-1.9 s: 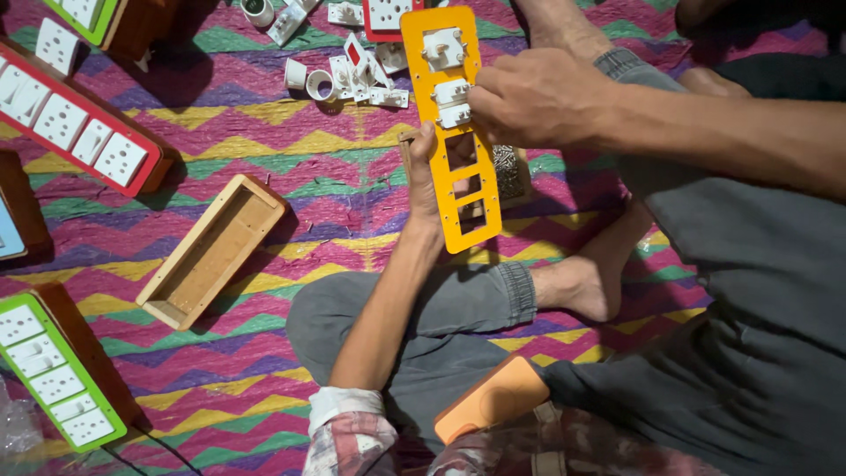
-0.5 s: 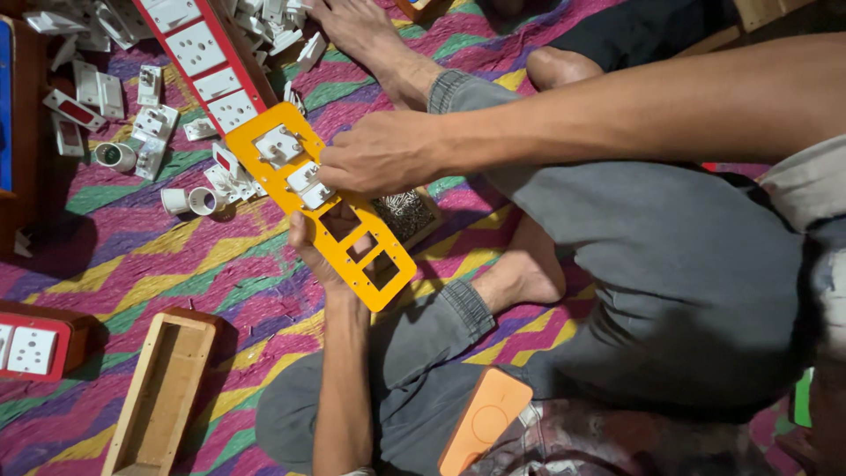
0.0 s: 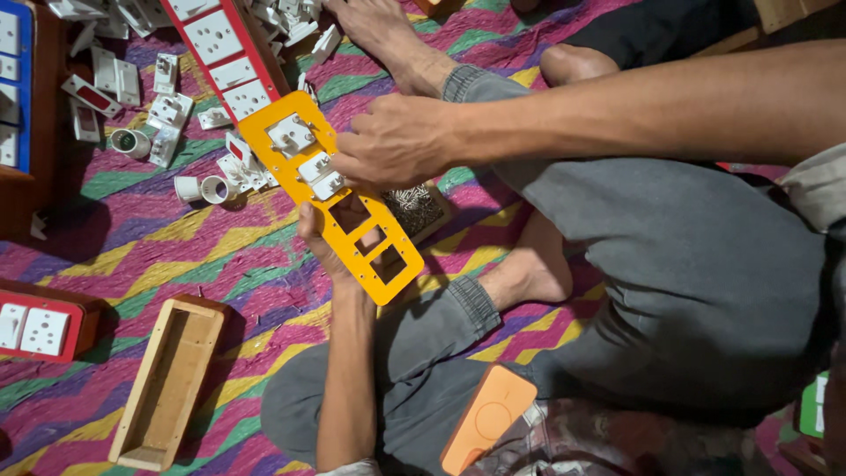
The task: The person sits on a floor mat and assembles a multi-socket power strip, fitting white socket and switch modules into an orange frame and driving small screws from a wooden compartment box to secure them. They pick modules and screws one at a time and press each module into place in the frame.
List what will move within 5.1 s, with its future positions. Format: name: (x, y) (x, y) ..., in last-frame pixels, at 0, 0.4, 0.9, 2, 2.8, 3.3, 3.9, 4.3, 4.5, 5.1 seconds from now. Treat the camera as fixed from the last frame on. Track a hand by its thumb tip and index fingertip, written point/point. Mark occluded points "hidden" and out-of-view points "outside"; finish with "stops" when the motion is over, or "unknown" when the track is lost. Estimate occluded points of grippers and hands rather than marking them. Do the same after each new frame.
orange socket frame with white modules: (332, 197) (341, 198) (341, 200) (344, 198) (354, 177) (348, 181) (343, 183) (341, 181) (339, 184) (348, 183)
left hand: (306, 206)/(332, 173) (311, 203)/(336, 170) (313, 204)/(336, 179) (314, 196)/(335, 166) (321, 191)/(361, 165) (312, 197)/(353, 161) (310, 204)/(352, 163) (308, 199)/(345, 162) (309, 194)/(347, 163) (317, 188)/(352, 160)

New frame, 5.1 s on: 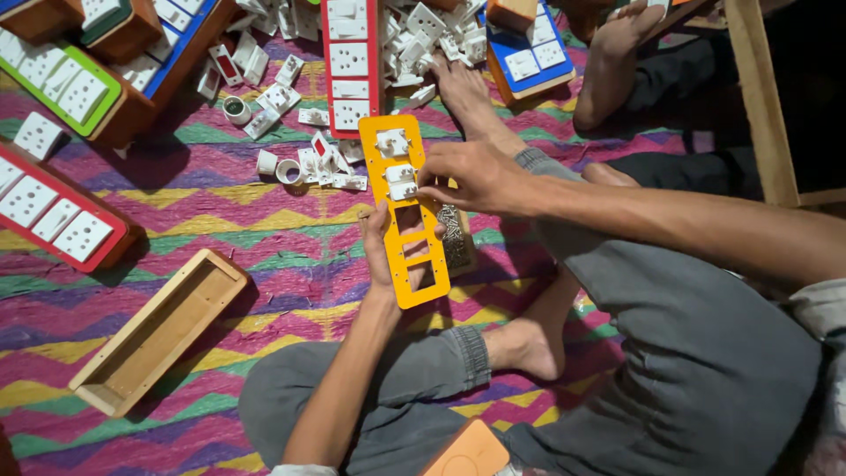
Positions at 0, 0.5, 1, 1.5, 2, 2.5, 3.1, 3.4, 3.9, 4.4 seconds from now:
orange socket frame with white modules: (404, 209) (406, 207) (402, 208) (406, 210) (364, 201) (348, 214) (410, 235) (455, 247) (464, 248) (463, 254)
left hand: (379, 203)/(414, 192) (378, 204)/(415, 192) (374, 200)/(417, 190) (375, 202)/(420, 193) (334, 195)/(382, 179) (309, 196)/(342, 191) (392, 233)/(422, 217) (439, 248)/(462, 240) (451, 251)/(463, 241) (436, 250)/(477, 247)
right hand: (424, 195)/(425, 182) (426, 191)/(425, 181) (424, 192)/(425, 181) (422, 197)/(424, 181) (462, 167)/(462, 163) (481, 245)/(483, 240) (456, 233)/(452, 220) (475, 232)/(456, 229) (477, 239)/(462, 232) (490, 239)/(474, 245)

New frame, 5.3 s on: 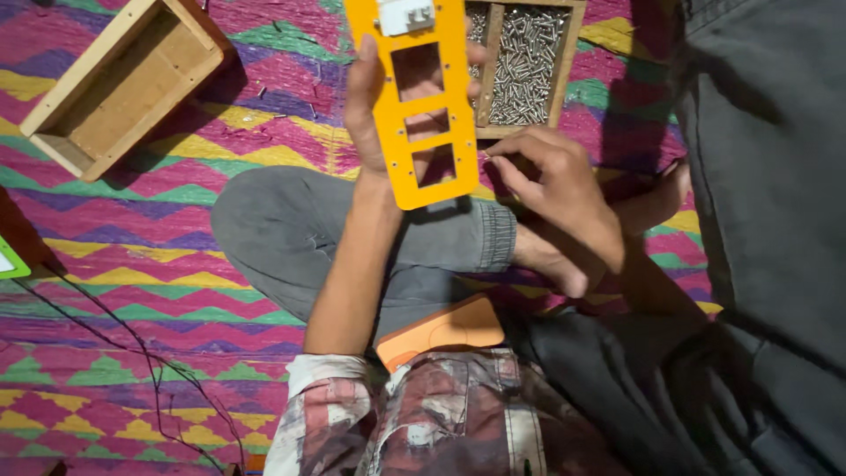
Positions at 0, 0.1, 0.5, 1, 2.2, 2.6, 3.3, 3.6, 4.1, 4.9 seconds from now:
orange socket frame with white modules: (412, 59) (388, 52) (350, 42) (368, 46) (486, 78) (502, 90) (504, 100) (502, 101) (430, 6) (374, 28)
left hand: (355, 44)/(449, 28) (326, 42)/(419, 16) (292, 42)/outside (316, 47)/(389, 4) (492, 121)/(467, 49) (506, 140)/(509, 73) (503, 112)/(513, 80) (501, 116)/(507, 76) (448, 67)/(401, 9) (344, 34)/(394, 10)
right hand: (496, 164)/(497, 150) (491, 166)/(493, 154) (501, 156)/(502, 143) (545, 75)/(546, 52) (564, 116)/(559, 106) (537, 91)/(547, 83) (534, 88)/(555, 79) (524, 80)/(556, 62) (543, 78)/(553, 69) (514, 56)/(515, 46)

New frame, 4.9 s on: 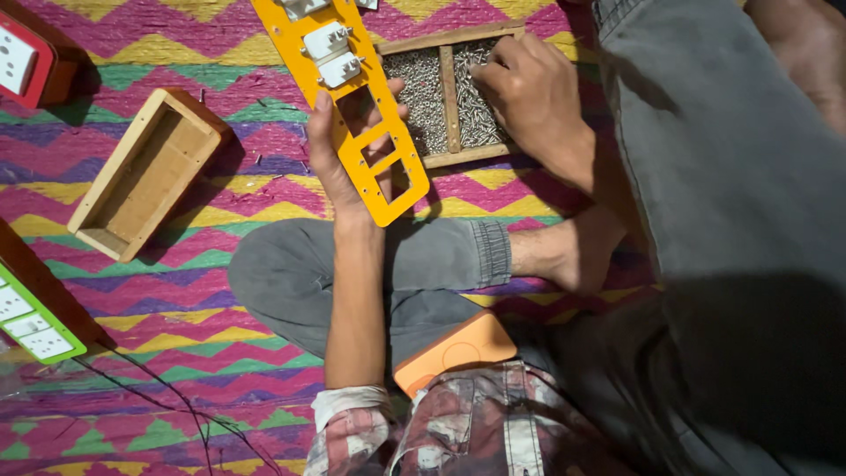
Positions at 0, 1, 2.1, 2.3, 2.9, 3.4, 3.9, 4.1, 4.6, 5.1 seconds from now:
orange socket frame with white modules: (344, 86) (341, 80) (338, 77) (336, 77) (340, 79) (333, 82) (332, 82) (332, 79) (325, 81) (322, 80)
left hand: (318, 97)/(360, 67) (314, 95)/(356, 60) (309, 79)/(347, 47) (306, 73)/(347, 41) (310, 71)/(347, 42) (300, 79)/(345, 50) (298, 77)/(339, 45) (300, 77)/(341, 45) (298, 88)/(336, 43) (295, 90)/(331, 46)
right hand: (479, 82)/(478, 73) (485, 85)/(482, 63) outside outside (468, 107)/outside (511, 123)/outside (466, 111)/(464, 54) (473, 117)/(458, 74) outside outside

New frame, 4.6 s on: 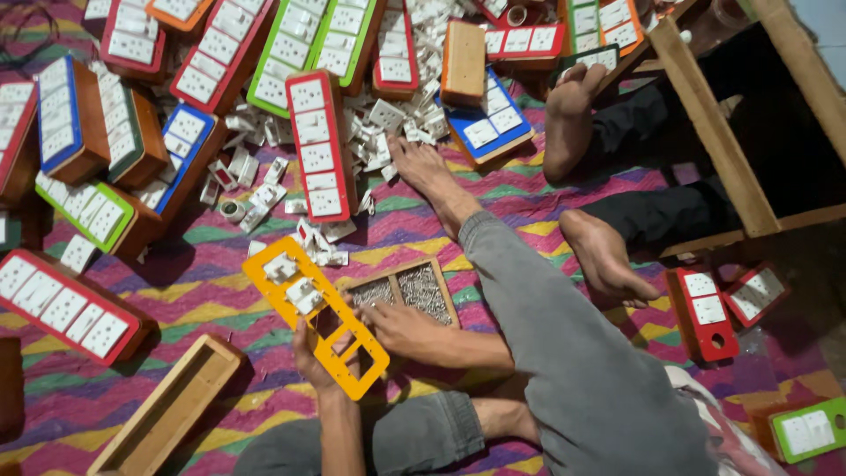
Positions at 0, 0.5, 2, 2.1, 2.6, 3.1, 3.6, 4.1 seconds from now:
orange socket frame with white modules: (316, 316) (314, 316) (276, 331) (276, 331) (279, 334) (281, 334) (275, 332) (267, 333)
left hand: (298, 323)/(323, 293) (296, 325)/(320, 296) (250, 344)/(275, 311) (249, 344)/(274, 311) (251, 345)/(277, 310) (254, 345)/(278, 314) (248, 348)/(274, 318) (245, 348)/(272, 316)
right hand: (389, 252)/(372, 229) (395, 180)/(383, 151) (385, 342)/(378, 334) (384, 342)/(378, 332) (379, 385)/(369, 342) (375, 363)/(376, 347) stops

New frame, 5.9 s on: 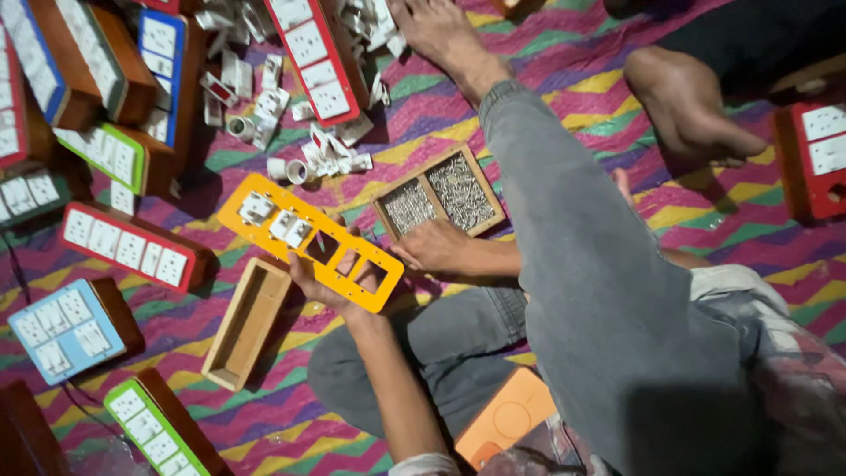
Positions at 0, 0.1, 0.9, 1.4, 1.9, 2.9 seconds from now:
orange socket frame with white modules: (312, 241) (311, 242) (311, 244) (322, 237) (337, 236) (368, 216)
left hand: (290, 260)/(324, 217) (287, 259)/(311, 218) (284, 253)/(300, 219) (300, 246)/(313, 215) (315, 244)/(331, 211) (350, 228)/(371, 200)

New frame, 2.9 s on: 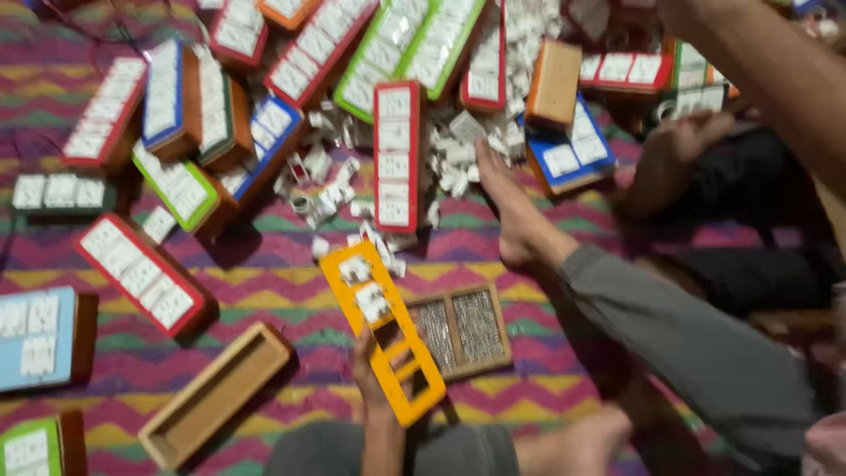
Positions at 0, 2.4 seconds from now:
right hand: (496, 232)/(485, 143) (423, 409)/(425, 374)

